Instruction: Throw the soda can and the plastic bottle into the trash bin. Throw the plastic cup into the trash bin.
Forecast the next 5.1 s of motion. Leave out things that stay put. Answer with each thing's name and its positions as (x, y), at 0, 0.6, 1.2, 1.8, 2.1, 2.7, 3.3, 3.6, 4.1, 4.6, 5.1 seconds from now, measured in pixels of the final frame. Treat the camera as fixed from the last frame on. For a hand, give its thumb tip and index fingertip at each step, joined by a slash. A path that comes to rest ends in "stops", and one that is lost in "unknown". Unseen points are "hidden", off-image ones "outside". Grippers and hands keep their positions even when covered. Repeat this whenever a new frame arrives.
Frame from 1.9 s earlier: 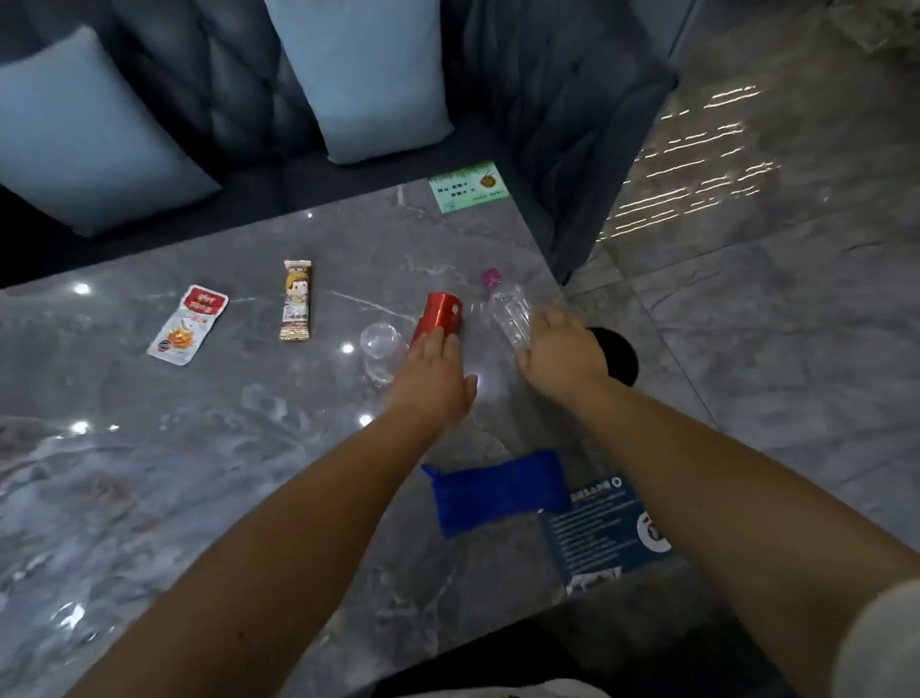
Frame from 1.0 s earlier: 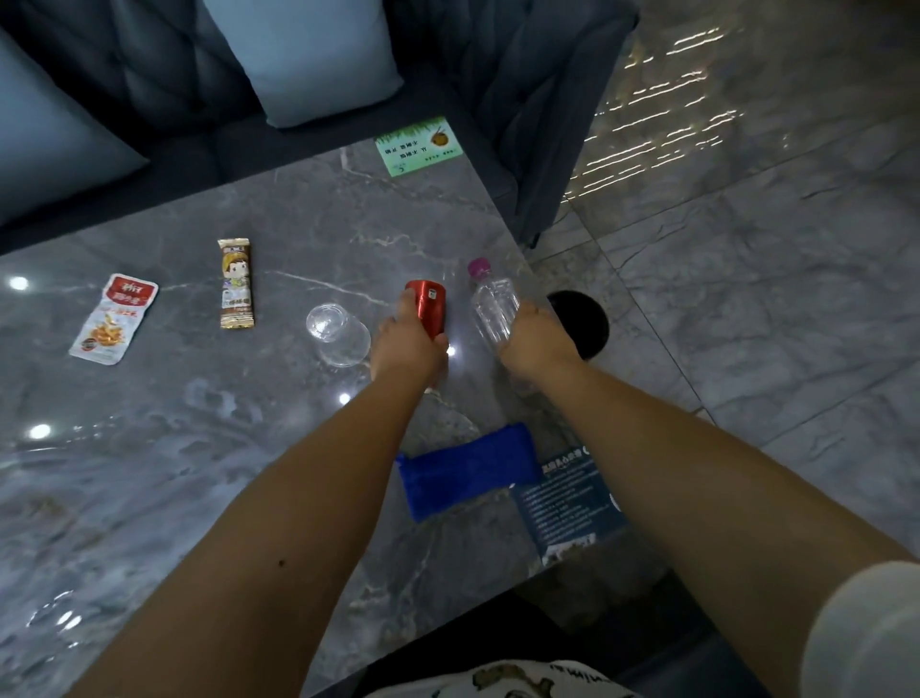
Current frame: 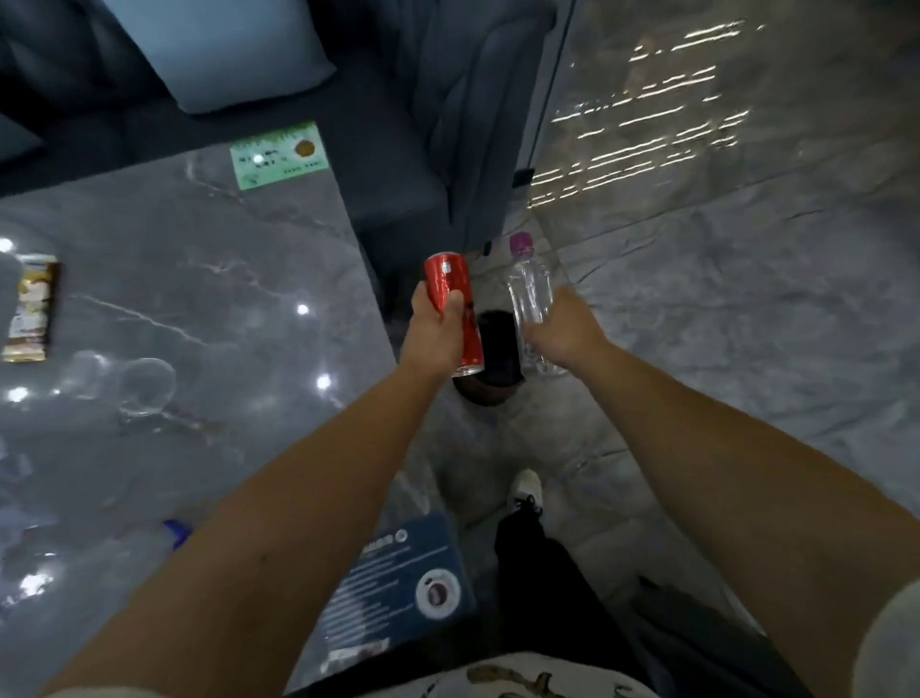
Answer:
red soda can: (454, 312) (470, 339) (466, 357) (488, 362) (500, 337) (500, 339) hidden hidden hidden hidden hidden
clear plastic bottle with pink cap: (533, 305) (518, 338) (501, 359) (501, 359) (501, 359) (501, 359) hidden hidden hidden hidden hidden
clear plastic cup: (122, 383) (122, 383) (122, 383) (122, 383) (122, 383) (122, 383) (122, 383) (122, 383) (122, 383) (302, 277) (502, 300)
left hand: (455, 287)/(424, 279) (470, 325)/(447, 326) (467, 345)/(444, 345) (489, 348)/(472, 350) (504, 321)/(476, 333) (513, 390)/(499, 396) (364, 470)/(339, 440) (311, 498)/(278, 464) (312, 499)/(276, 462) (312, 505)/(282, 473) (309, 505)/(277, 474)
right hand: (525, 328)/(538, 323) (514, 348)/(524, 343) (506, 358)/(531, 346) (544, 400)/(552, 399) (547, 393)/(553, 391) (550, 392)/(556, 396) (459, 357)/(459, 329) (326, 373)/(326, 344) (103, 401)/(49, 351) (284, 275)/(271, 228) (500, 299)/(519, 266)

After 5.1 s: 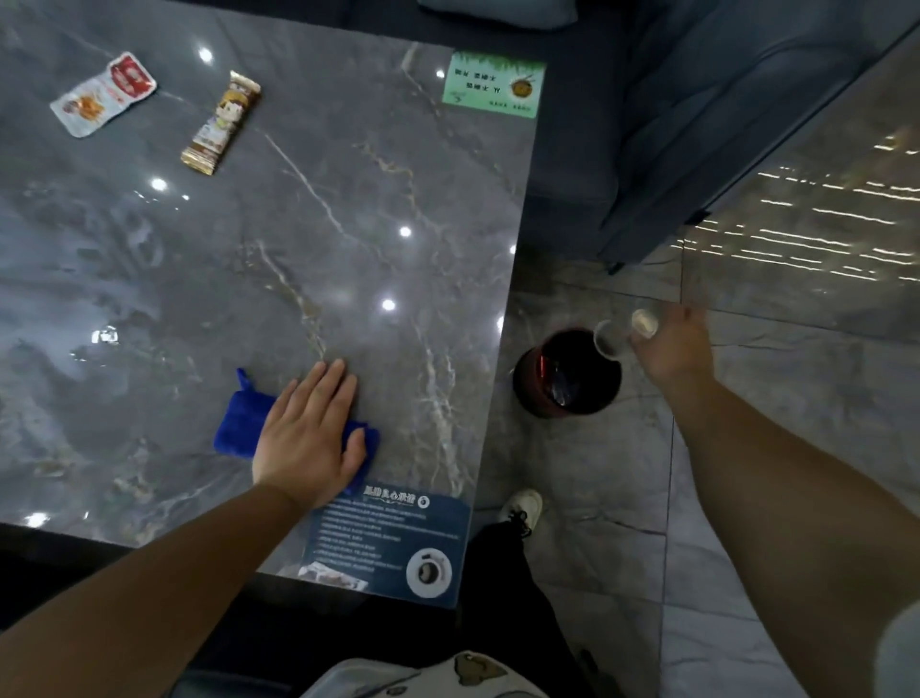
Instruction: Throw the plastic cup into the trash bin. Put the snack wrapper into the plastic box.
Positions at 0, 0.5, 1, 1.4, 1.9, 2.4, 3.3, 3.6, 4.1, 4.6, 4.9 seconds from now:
left hand: (360, 426)/(344, 381) (362, 425)/(345, 378) (348, 441)/(334, 399) (247, 541)/(236, 506) (36, 668)/(38, 647) outside outside outside outside outside outside
right hand: (628, 333)/(665, 311) (599, 419)/(608, 406) (518, 421)/(525, 406) (355, 471)/(345, 431) (122, 572)/(105, 531) outside outside outside outside outside outside

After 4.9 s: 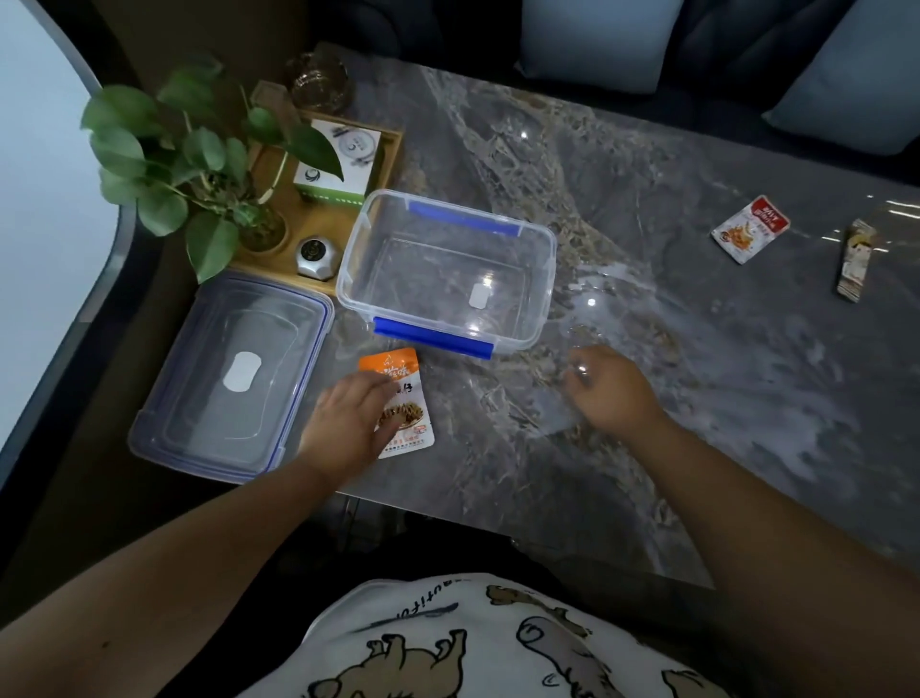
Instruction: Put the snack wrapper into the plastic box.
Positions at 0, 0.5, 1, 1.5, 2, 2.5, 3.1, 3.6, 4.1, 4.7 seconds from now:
orange and white snack packet: (398, 402) (399, 402) (385, 414) (429, 263) (422, 286) (409, 285) (404, 280) (394, 272) stops
left hand: (401, 415)/(391, 389) (397, 400)/(361, 363) (375, 406)/(364, 392) (425, 255)/(414, 236) (408, 282)/(394, 243) (415, 308)/(420, 266) (415, 308)/(420, 259) (483, 295)/(475, 244) (609, 303)/(603, 248) (752, 266)/(748, 227)
right hand: (567, 373)/(571, 360) (532, 277)/(553, 285) (541, 298)/(558, 296) (547, 299)/(569, 287) (544, 302)/(565, 289) (543, 299)/(557, 295) (541, 299)/(560, 298) (566, 297)/(594, 283) (688, 329)/(724, 300) (842, 303)/(854, 293)

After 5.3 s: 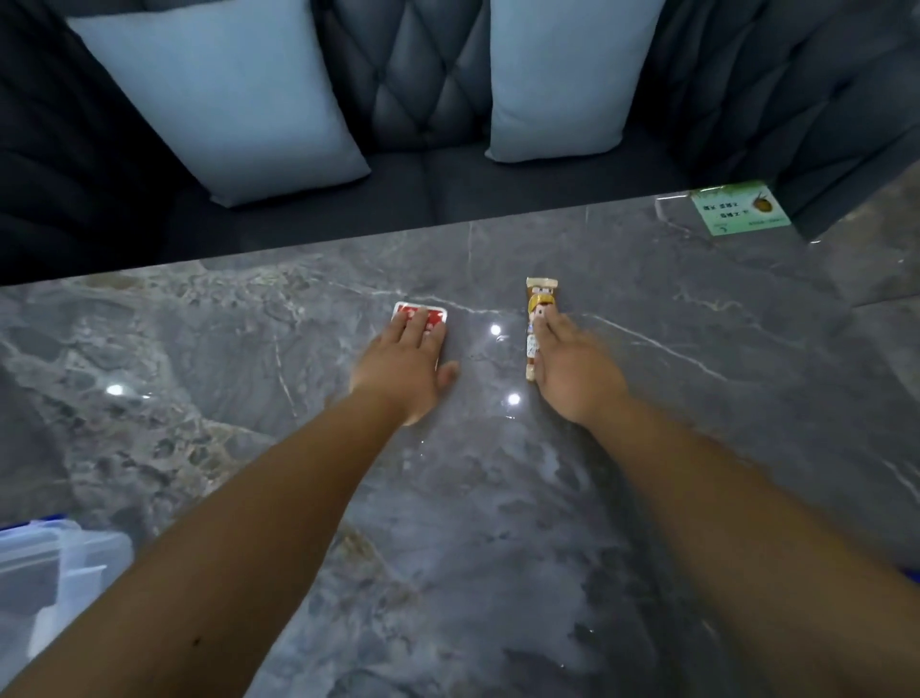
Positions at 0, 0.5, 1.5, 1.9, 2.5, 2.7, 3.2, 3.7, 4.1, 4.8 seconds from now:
red and white snack packet: (417, 340) (406, 368) (276, 408) outside outside outside stops
gold cartoon snack bar: (540, 328) (529, 360) (433, 418) (122, 596) (46, 643) (55, 650) (36, 652) outside (40, 636) (79, 609)
left hand: (453, 357)/(437, 313) (414, 358)/(390, 329) (255, 394)/(268, 396) outside outside outside outside outside outside outside
right hand: (540, 358)/(542, 318) (529, 342)/(543, 323) (421, 406)/(424, 407) (111, 574)/(99, 590) (14, 627)/(52, 615) (33, 631)/(52, 622) (7, 641)/(54, 619) outside (35, 603)/(60, 583) (79, 666)/(92, 573)

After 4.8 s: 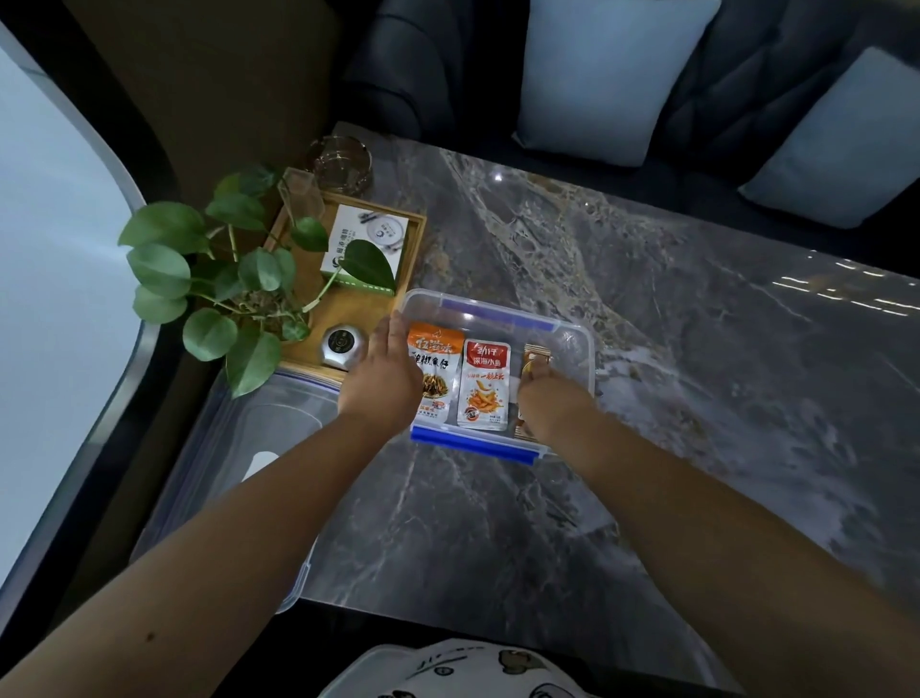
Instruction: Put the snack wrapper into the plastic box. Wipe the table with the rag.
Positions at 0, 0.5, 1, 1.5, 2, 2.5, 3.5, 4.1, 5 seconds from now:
blue rag: outside outside outside outside outside outside outside (795, 524) (597, 298)
left hand: (407, 360)/(392, 313) (441, 352)/(422, 299) (600, 432)/(602, 367) (766, 505)/(738, 445) outside/(910, 543) outside outside (605, 555)/(572, 511) (505, 500)/(460, 469)
right hand: (529, 418)/(535, 369) (554, 389)/(557, 355) (672, 451)/(691, 407) (795, 539)/(820, 499) outside outside outside (859, 525)/(841, 535) (595, 312)/(590, 288)

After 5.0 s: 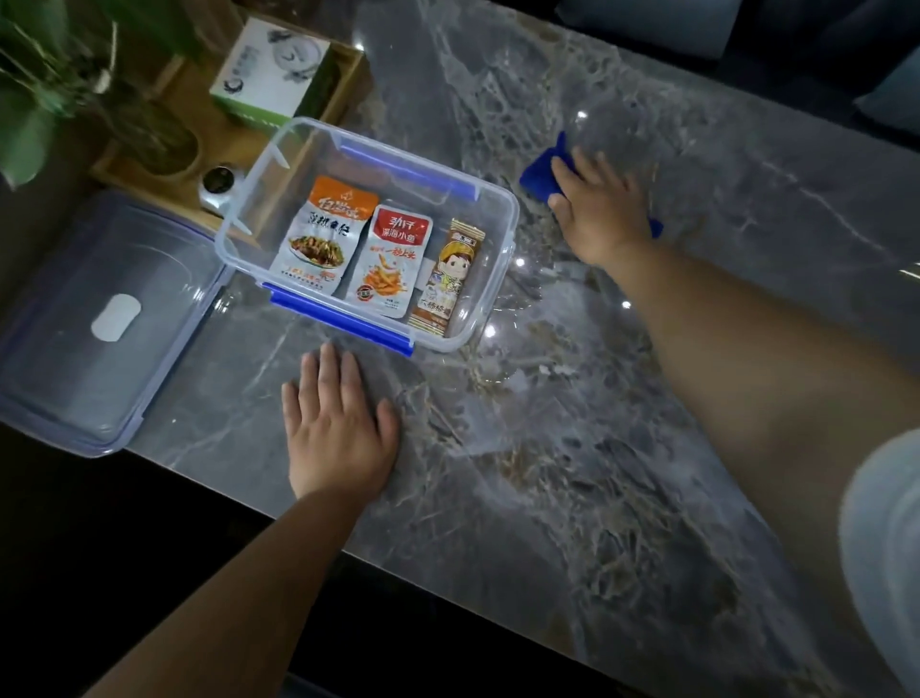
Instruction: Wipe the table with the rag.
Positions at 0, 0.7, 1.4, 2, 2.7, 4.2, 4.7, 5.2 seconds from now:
blue rag: (586, 194) (518, 376) (506, 501) (724, 236) (631, 369) (784, 246) (721, 391) (670, 565)
left hand: (383, 397)/(341, 354) (382, 398)/(341, 354) (384, 402)/(352, 359) (519, 416)/(503, 356) (516, 416)/(502, 358) (609, 393)/(590, 332) stops
right hand: (558, 195)/(564, 166) (482, 393)/(479, 346) (491, 519)/(475, 488) (755, 215)/(735, 209) (613, 386)/(604, 343) (820, 231)/(798, 234) (719, 406)/(703, 365) (653, 591)/(647, 532)

